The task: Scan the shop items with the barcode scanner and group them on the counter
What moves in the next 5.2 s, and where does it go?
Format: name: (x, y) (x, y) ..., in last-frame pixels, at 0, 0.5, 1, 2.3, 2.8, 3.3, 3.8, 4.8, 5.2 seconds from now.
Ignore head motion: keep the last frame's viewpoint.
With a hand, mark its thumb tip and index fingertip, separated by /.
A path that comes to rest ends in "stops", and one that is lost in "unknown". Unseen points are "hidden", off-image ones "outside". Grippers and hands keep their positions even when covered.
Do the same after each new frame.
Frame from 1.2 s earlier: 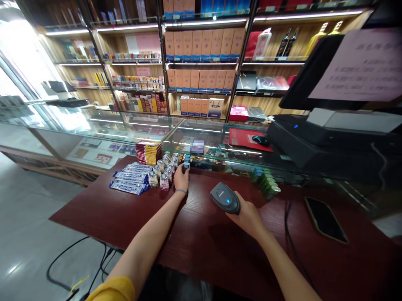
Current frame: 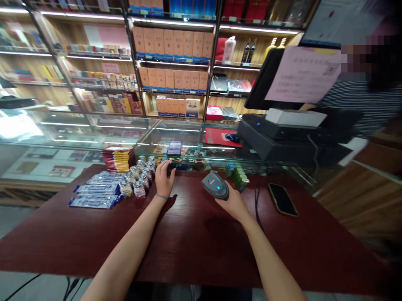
gray handheld barcode scanner: (216, 186) (267, 175) (276, 177) (192, 208) (195, 205) (201, 195) (205, 192) (219, 183) (260, 174)
small blue gum pack: hidden (233, 170) (233, 170) (166, 180) (166, 180) (162, 173) stops
left hand: (174, 169)/(170, 161) (223, 173)/(224, 162) (231, 173)/(235, 167) (164, 177)/(165, 170) (165, 177)/(163, 168) (166, 176)/(160, 168) (167, 172)/(159, 163) (178, 173)/(175, 164) (217, 174)/(218, 164)
right hand: (216, 197)/(217, 185) (257, 181)/(261, 184) (266, 182)/(270, 185) (199, 216)/(195, 199) (200, 214)/(198, 204) (204, 205)/(204, 195) (207, 202)/(208, 194) (218, 193)/(220, 184) (252, 181)/(255, 184)

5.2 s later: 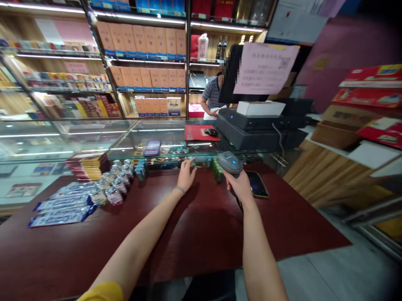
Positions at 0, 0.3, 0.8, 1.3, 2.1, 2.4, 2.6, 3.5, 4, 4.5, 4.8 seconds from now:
gray handheld barcode scanner: (230, 164) (243, 163) (243, 162) (221, 166) (167, 213) (168, 211) (169, 208) (175, 200) (176, 199) (199, 177) (233, 165)
small blue gum pack: (209, 162) (210, 162) (211, 161) (173, 174) (137, 186) (136, 185) (134, 184) (137, 178) stops
left hand: (195, 169)/(195, 159) (208, 167)/(211, 156) (210, 166)/(213, 160) (174, 173)/(170, 164) (136, 184)/(137, 174) (136, 184)/(135, 174) (138, 184)/(131, 175) (143, 178)/(133, 175) (144, 178)/(130, 170) (157, 179)/(150, 167) (196, 177)/(193, 165)
right hand: (223, 171)/(227, 173) (235, 169)/(238, 172) (236, 169)/(239, 173) (213, 175)/(218, 172) (176, 219)/(171, 210) (175, 218)/(170, 207) (176, 216)/(171, 204) (180, 209)/(177, 197) (180, 208)/(178, 196) (200, 187)/(201, 176) (225, 173)/(230, 173)

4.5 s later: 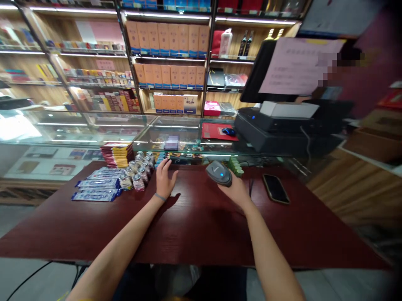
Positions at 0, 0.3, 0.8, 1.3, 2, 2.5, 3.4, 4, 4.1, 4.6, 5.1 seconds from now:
gray handheld barcode scanner: (219, 174) (256, 165) (271, 167) (263, 166) (193, 196) (196, 194) (212, 181) (216, 181) (216, 181) (219, 177) (259, 165)
small green gum pack: (239, 173) (239, 173) (239, 173) (216, 171) (173, 174) (175, 173) (174, 159) stops
left hand: (178, 172)/(172, 160) (215, 174)/(213, 162) (238, 180)/(242, 169) (215, 170)/(212, 164) (172, 169)/(173, 164) (172, 169)/(171, 162) (178, 161)/(172, 156) (177, 160)/(172, 156) (177, 160)/(171, 155) (182, 167)/(171, 156) (224, 174)/(222, 163)
right hand: (219, 183)/(221, 174) (247, 173)/(251, 173) (261, 172)/(266, 175) (253, 172)/(258, 173) (198, 204)/(195, 188) (201, 202)/(199, 193) (212, 190)/(212, 182) (214, 190)/(214, 181) (214, 190)/(214, 180) (217, 186)/(217, 176) (250, 172)/(254, 174)

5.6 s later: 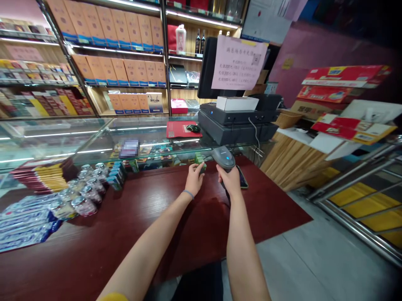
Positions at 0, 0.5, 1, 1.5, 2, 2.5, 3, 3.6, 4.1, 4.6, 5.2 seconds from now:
gray handheld barcode scanner: (224, 159) (216, 160) (162, 197) (162, 201) (171, 187) (175, 184) (176, 184) (177, 182) (188, 171) (222, 158) (222, 159)
small green gum pack: (202, 166) (176, 171) (131, 182) (132, 183) (131, 176) (132, 170) stops
left hand: (202, 174)/(204, 163) (175, 171)/(173, 164) (129, 178)/(132, 171) (128, 178)/(132, 171) (136, 178)/(130, 171) (138, 171)/(131, 166) (137, 169)/(130, 165) (138, 169)/(128, 164) (142, 175)/(129, 165) (193, 170)/(192, 159) (199, 170)/(197, 164)
right hand: (216, 165)/(220, 168) (208, 167)/(213, 166) (170, 205)/(165, 188) (169, 208)/(165, 199) (174, 197)/(174, 187) (177, 194)/(177, 184) (178, 193)/(179, 184) (179, 192)/(180, 183) (185, 182)/(189, 172) (214, 164)/(219, 166) (214, 165)/(219, 166)

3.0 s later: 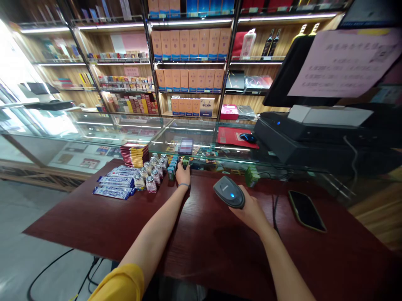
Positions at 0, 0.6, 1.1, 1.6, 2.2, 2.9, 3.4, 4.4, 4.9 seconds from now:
gray handheld barcode scanner: (229, 193) (230, 191) (244, 183) (296, 182) (296, 183) (217, 198) (208, 207) (224, 194) (226, 194)
small green gum pack: (254, 179) (254, 179) (254, 179) (254, 179) (251, 181) (186, 179) (184, 177) (184, 170) (185, 164)
left hand: (188, 165)/(184, 161) (190, 166)/(182, 159) (193, 172)/(185, 161) (246, 184)/(247, 172) (253, 185)/(252, 178) (186, 174)/(186, 167) (183, 172)/(184, 168) (188, 172)/(183, 165) (189, 167)/(181, 159)
right hand: (230, 203)/(232, 194) (231, 202)/(233, 193) (240, 194)/(244, 185) (282, 186)/(288, 191) (283, 186)/(289, 190) (222, 207)/(222, 192) (215, 216)/(213, 205) (226, 205)/(227, 193) (228, 204)/(228, 193)

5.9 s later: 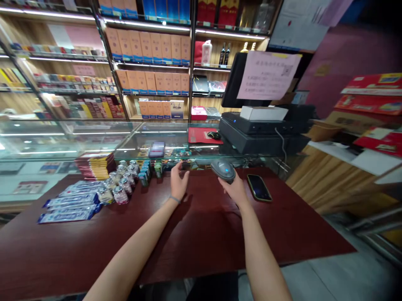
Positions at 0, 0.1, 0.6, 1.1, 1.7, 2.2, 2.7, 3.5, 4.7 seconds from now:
gray handheld barcode scanner: (224, 171) (233, 168) (250, 167) (241, 168) (185, 198) (186, 199) (192, 192) (197, 189) (248, 167)
small green gum pack: (218, 168) (218, 168) (220, 168) (203, 172) (157, 183) (158, 183) (155, 176) (157, 172) (157, 175)
left hand: (187, 172)/(181, 162) (198, 172)/(195, 162) (220, 172)/(221, 163) (202, 171)/(200, 165) (155, 179)/(156, 173) (155, 180)/(154, 172) (159, 178)/(152, 170) (161, 175)/(153, 166) (212, 170)/(211, 160)
right hand: (219, 178)/(222, 172) (227, 175)/(231, 171) (242, 172)/(246, 172) (233, 174)/(238, 172) (192, 206)/(188, 192) (192, 207)/(190, 198) (196, 201)/(196, 192) (199, 198)/(198, 189) (239, 171)/(243, 173)

